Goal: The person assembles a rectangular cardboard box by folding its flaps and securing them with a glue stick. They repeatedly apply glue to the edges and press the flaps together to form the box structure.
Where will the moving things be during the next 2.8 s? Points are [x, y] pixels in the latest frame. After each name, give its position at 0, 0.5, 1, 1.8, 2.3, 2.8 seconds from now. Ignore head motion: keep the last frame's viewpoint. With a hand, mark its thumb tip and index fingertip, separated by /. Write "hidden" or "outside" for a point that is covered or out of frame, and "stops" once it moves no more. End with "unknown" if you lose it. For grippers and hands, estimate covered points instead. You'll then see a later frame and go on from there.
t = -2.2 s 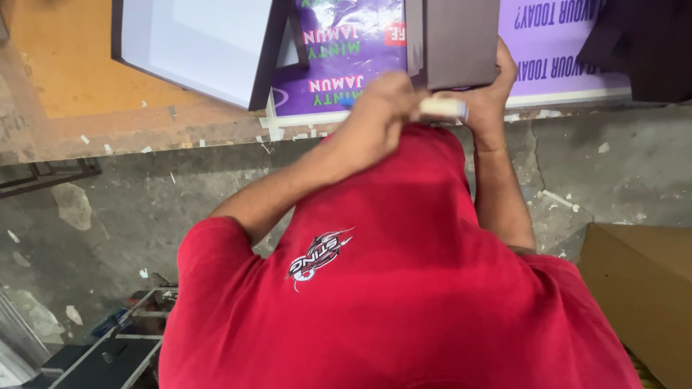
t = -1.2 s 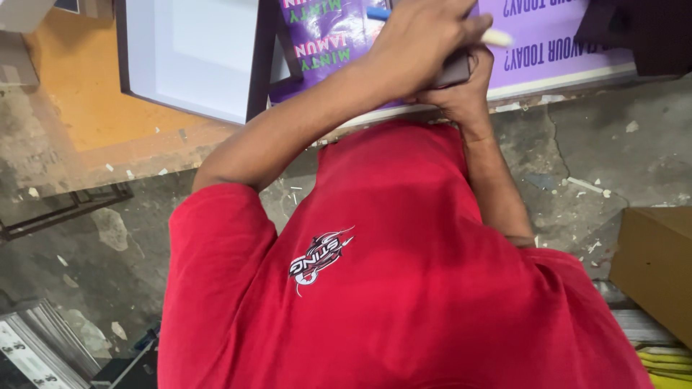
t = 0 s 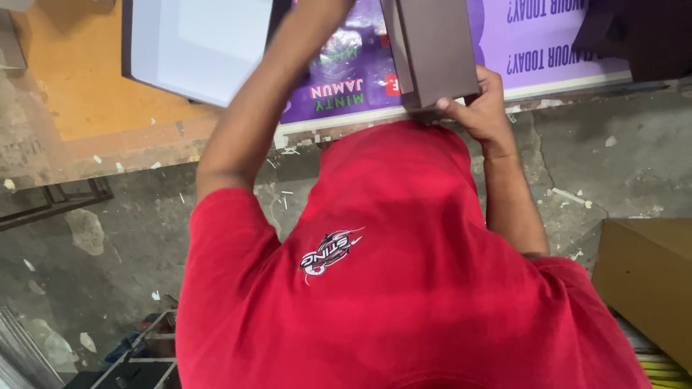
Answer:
brown cardboard box with white interior: [435, 50] [423, 43] [417, 46] [419, 54] [419, 32] [397, 52]
blue and cream flat hand tool: hidden hidden hidden hidden [424, 76] [347, 70]
right hand: [435, 101]/[440, 79] [418, 108]/[432, 76] [413, 105]/[426, 70] [407, 117]/[425, 52] [416, 103]/[429, 63] [408, 82]/[399, 37]

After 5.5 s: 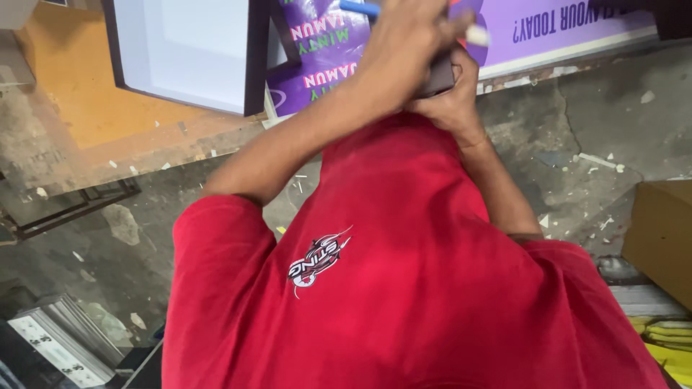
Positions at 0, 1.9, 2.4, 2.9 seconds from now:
brown cardboard box with white interior: [435, 67] [414, 44] [418, 41] [437, 63]
blue and cream flat hand tool: hidden hidden [411, 75] [429, 31]
right hand: [396, 99]/[423, 33] [414, 110]/[425, 86] [410, 100]/[423, 54] [406, 102]/[418, 54]

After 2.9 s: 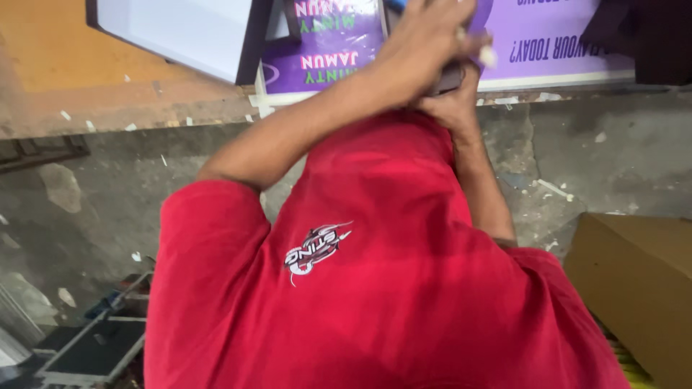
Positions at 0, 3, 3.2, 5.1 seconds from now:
brown cardboard box with white interior: [443, 65] [431, 61] [415, 30] [457, 43]
blue and cream flat hand tool: [443, 30] hidden [392, 75] hidden
right hand: [407, 99]/[426, 52] [391, 88]/[419, 27] [397, 82]/[423, 22] [437, 88]/[457, 66]

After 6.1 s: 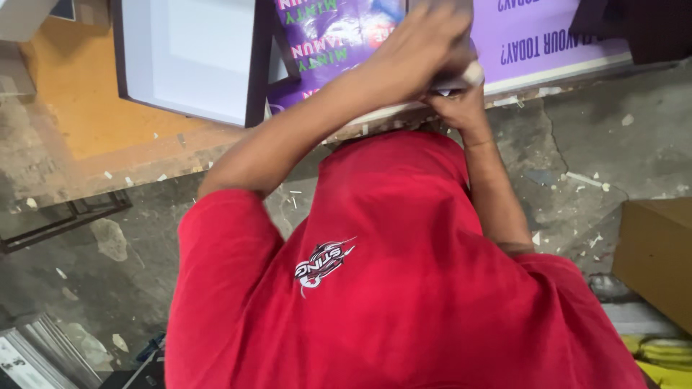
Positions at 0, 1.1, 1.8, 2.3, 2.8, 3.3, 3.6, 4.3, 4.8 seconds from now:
brown cardboard box with white interior: [449, 54] [429, 35] [432, 55] [430, 52] [428, 67] [438, 16] [424, 11] outside [453, 13]
blue and cream flat hand tool: [449, 59] hidden outside [411, 10] [405, 24] [337, 119] [349, 108] [330, 100] [224, 148]
brown cardboard box with white interior: [192, 56] [192, 56] [192, 56] [192, 56] [192, 56] [192, 56] [192, 56] [192, 56] [174, 83]
brown cardboard box with white interior: [281, 61] [281, 61] [281, 61] [281, 61] [281, 61] [281, 61] [281, 61] [281, 61] [272, 75]
right hand: [418, 94]/[435, 59] [418, 102]/[434, 50] [419, 101]/[430, 57] [416, 103]/[432, 52] [406, 98]/[417, 53] [422, 76]/[440, 24] [408, 104]/[413, 63] [452, 100]/[450, 62] [287, 95]/[268, 53]

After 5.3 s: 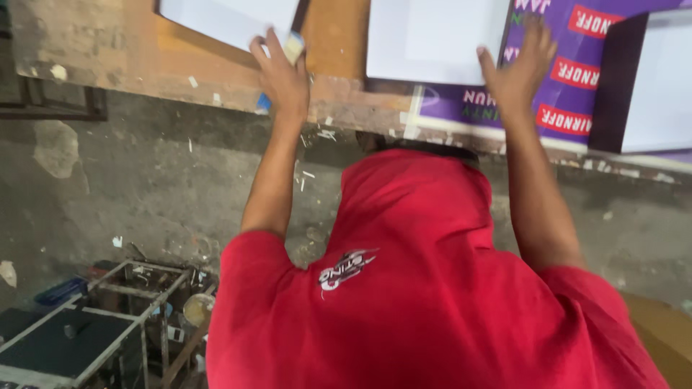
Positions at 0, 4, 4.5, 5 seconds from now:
blue and cream flat hand tool: [281, 71] hidden hidden [447, 20]
brown cardboard box with white interior: [232, 19] [287, 32] stops
brown cardboard box with white interior: [438, 39] hidden [549, 61] [546, 39]
left hand: [305, 53]/[280, 31] [509, 124]/[520, 112] unknown

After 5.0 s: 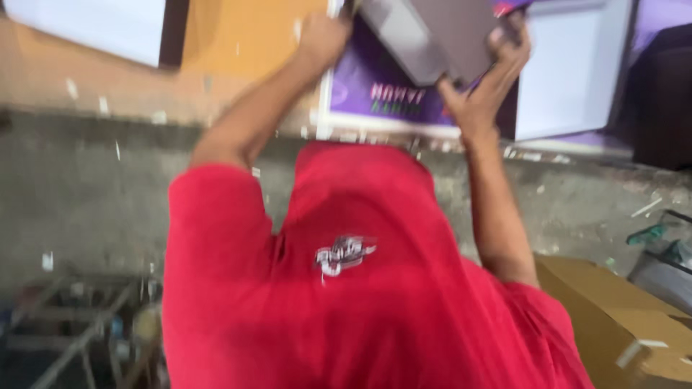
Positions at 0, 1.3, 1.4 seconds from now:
blue and cream flat hand tool: [346, 13] [360, 21] [386, 65]
brown cardboard box with white interior: [432, 35] [427, 16] [425, 15]
left hand: [366, 36]/[366, 38] [369, 44]/[367, 42] [393, 70]/[392, 68]
right hand: [446, 72]/[497, 38] [448, 92]/[492, 54] [444, 93]/[491, 60]

